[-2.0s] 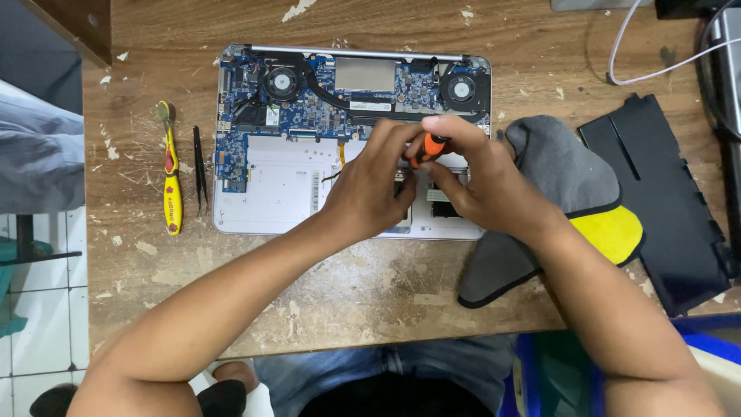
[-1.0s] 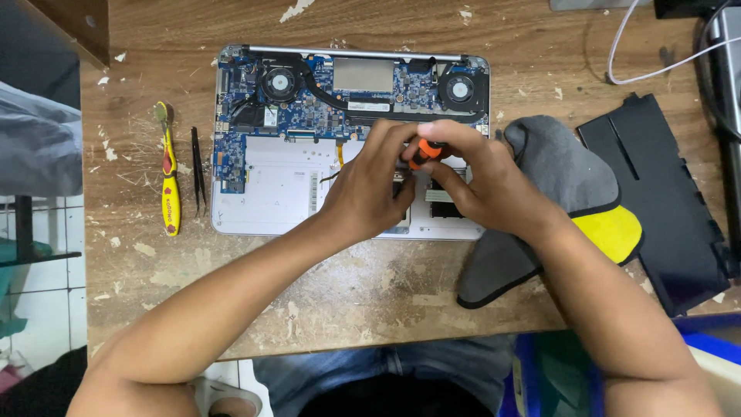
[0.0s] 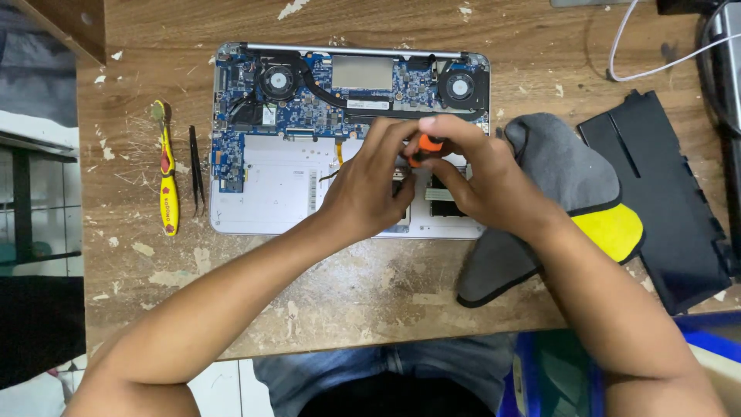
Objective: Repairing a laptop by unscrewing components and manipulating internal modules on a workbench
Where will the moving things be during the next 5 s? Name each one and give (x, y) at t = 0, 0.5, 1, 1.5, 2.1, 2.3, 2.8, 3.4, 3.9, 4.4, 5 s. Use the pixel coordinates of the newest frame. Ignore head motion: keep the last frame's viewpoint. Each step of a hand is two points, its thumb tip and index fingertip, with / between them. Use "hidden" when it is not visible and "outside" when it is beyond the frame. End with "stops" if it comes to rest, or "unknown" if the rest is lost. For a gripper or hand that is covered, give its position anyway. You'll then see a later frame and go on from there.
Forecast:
right hand: (423, 161)/(419, 118) (423, 161)/(422, 112) (426, 161)/(425, 114) (427, 158)/(430, 106) (429, 159)/(430, 109) (415, 166)/(429, 111) (420, 167)/(428, 111) (417, 174)/(423, 113) (429, 165)/(425, 119) (418, 164)/(427, 113) (419, 161)/(433, 110)

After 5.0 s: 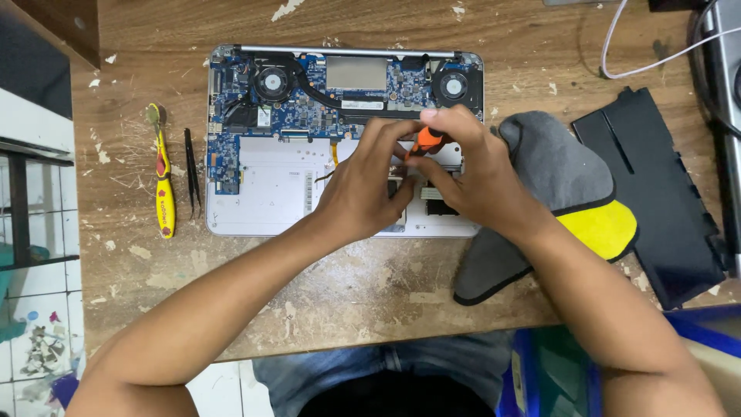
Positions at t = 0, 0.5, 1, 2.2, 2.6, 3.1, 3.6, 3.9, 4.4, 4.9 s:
orange and black screwdriver: (425, 140) (421, 149) (422, 147) (417, 154) (420, 148) (423, 142) (419, 132) (415, 139) (422, 128) (428, 144)
left hand: (407, 185)/(419, 125) (406, 181)/(419, 125) (407, 179)/(420, 125) (407, 183)/(420, 128) (409, 181)/(418, 130) (403, 177)/(413, 131) (396, 175)/(407, 136) (395, 177)/(403, 139) (393, 174)/(405, 136) (380, 180)/(406, 131)
right hand: (413, 160)/(426, 110) (414, 169)/(413, 121) (411, 166)/(413, 117) (410, 169)/(407, 130) (418, 164)/(411, 114) (411, 163)/(416, 115) (402, 154)/(405, 94) (400, 160)/(402, 104) (412, 151)/(425, 84) (414, 167)/(428, 114)

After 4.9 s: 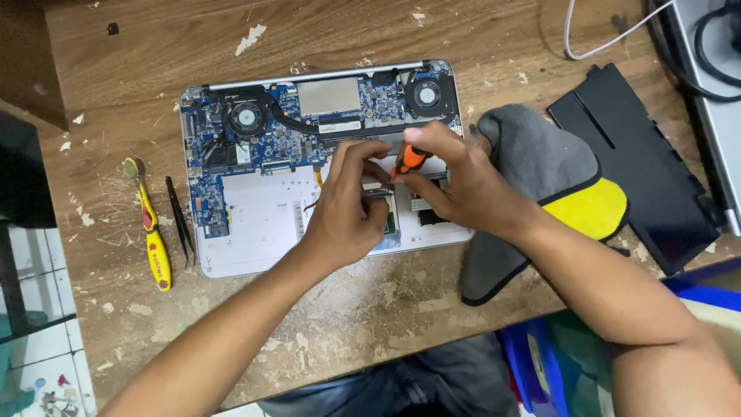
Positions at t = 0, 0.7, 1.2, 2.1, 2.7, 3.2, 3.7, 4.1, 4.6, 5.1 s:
left hand: (369, 199)/(387, 148) (382, 185)/(392, 143) (383, 186)/(392, 146) (379, 187)/(393, 148) (378, 184)/(396, 147) (372, 180)/(394, 145) (376, 181)/(396, 147) stops
right hand: (401, 181)/(406, 129) (401, 180)/(394, 137) (402, 183)/(393, 148) (399, 183)/(402, 131) (403, 184)/(403, 147) (404, 181)/(404, 142) (406, 181)/(402, 147) (403, 187)/(400, 152) (403, 183)/(405, 141) (406, 179)/(406, 138)

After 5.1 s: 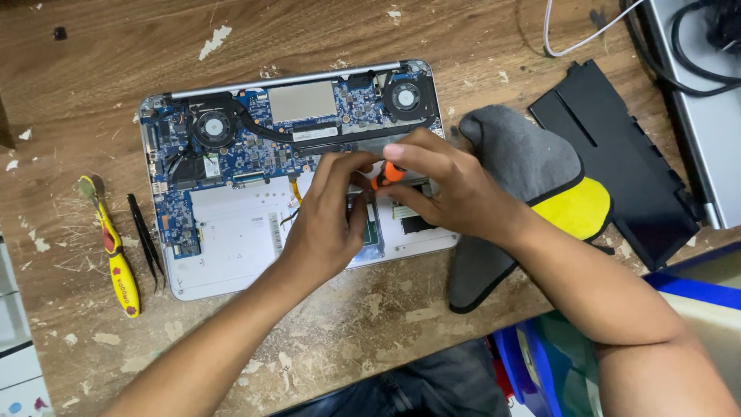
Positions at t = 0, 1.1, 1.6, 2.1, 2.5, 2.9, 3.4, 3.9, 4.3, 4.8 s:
orange and black screwdriver: (390, 173) (404, 152) (412, 151) (406, 157) (404, 156) (416, 146) (422, 141) (420, 147) (428, 138) (434, 132)
left hand: (358, 195)/(376, 155) (364, 206)/(370, 189) (369, 192)/(365, 190) (369, 197)/(363, 190) (367, 196)/(364, 191) (361, 194)/(361, 191) (362, 189)/(363, 189) (371, 190)/(371, 184) (376, 197)/(378, 189) (376, 192)/(382, 196)
right hand: (387, 189)/(383, 148) (396, 172)/(415, 108) (399, 168)/(409, 107) (392, 175)/(398, 112) (391, 176)/(402, 108) (397, 172)/(437, 96) (404, 165)/(452, 91) (406, 162)/(422, 98) (409, 158)/(445, 82) (414, 155)/(464, 71)

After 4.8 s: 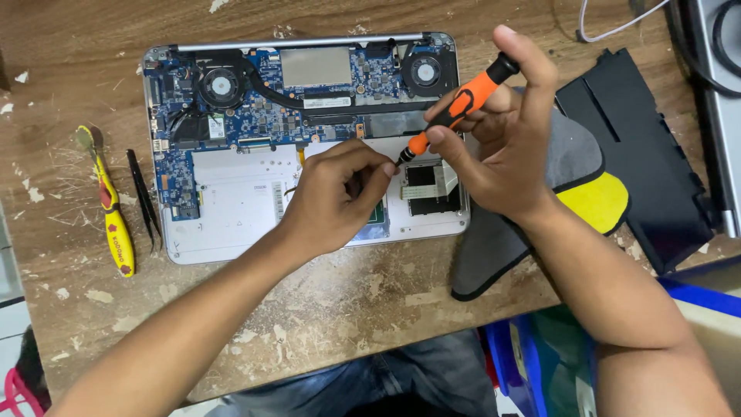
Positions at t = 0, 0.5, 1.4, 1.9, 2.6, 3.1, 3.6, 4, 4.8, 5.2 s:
orange and black screwdriver: (459, 107) (455, 114) (405, 141) (406, 141) (405, 142) (399, 143) stops
left hand: (389, 169)/(395, 173) (384, 163)/(389, 159) (328, 195)/(321, 184) (320, 179)/(320, 190) (286, 159)/(283, 163) (287, 164)/(286, 166) (283, 156)/(281, 158) (287, 161)/(285, 166) (245, 160)/(249, 169) (252, 164)/(251, 171)
right hand: (434, 130)/(500, 40) (430, 134)/(493, 45) (401, 155)/(423, 122) (401, 155)/(425, 119) (402, 151)/(425, 116) (401, 150)/(412, 122) (404, 148)/(416, 122) (403, 149)/(415, 121) (400, 152)/(416, 130) (399, 152)/(415, 132)

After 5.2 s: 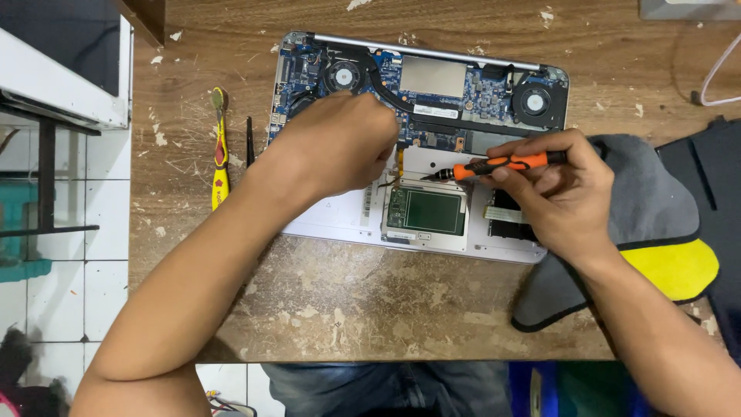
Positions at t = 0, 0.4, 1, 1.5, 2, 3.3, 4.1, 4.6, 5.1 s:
orange and black screwdriver: (499, 164) (508, 167) (527, 188) (524, 180) (543, 163) hidden (583, 182) hidden hidden
green touchpad module with silver frame: (425, 214) (425, 214) (438, 215) (441, 217) (462, 222) (538, 183) (500, 211) (480, 212) (481, 221)
grey and yellow cloth: (629, 231) (629, 231) (629, 231) (629, 231) (629, 231) (629, 231) (576, 248) (589, 262) (565, 270)
left hand: (354, 153)/(352, 160) (393, 240)/(394, 220) (404, 254)/(410, 228) (401, 272)/(409, 234) (427, 259)/(431, 243) (523, 219)/(502, 164) (510, 201)/(514, 187) (482, 197)/(460, 204) (497, 200)/(501, 204)
right hand: (499, 172)/(523, 157) (506, 172)/(545, 132) (513, 176)/(550, 129) (514, 165)/(523, 130) (537, 163)/(551, 128) (562, 191)/(563, 183) (604, 152)/(636, 149) (557, 186)/(585, 180) (525, 192)/(538, 179)

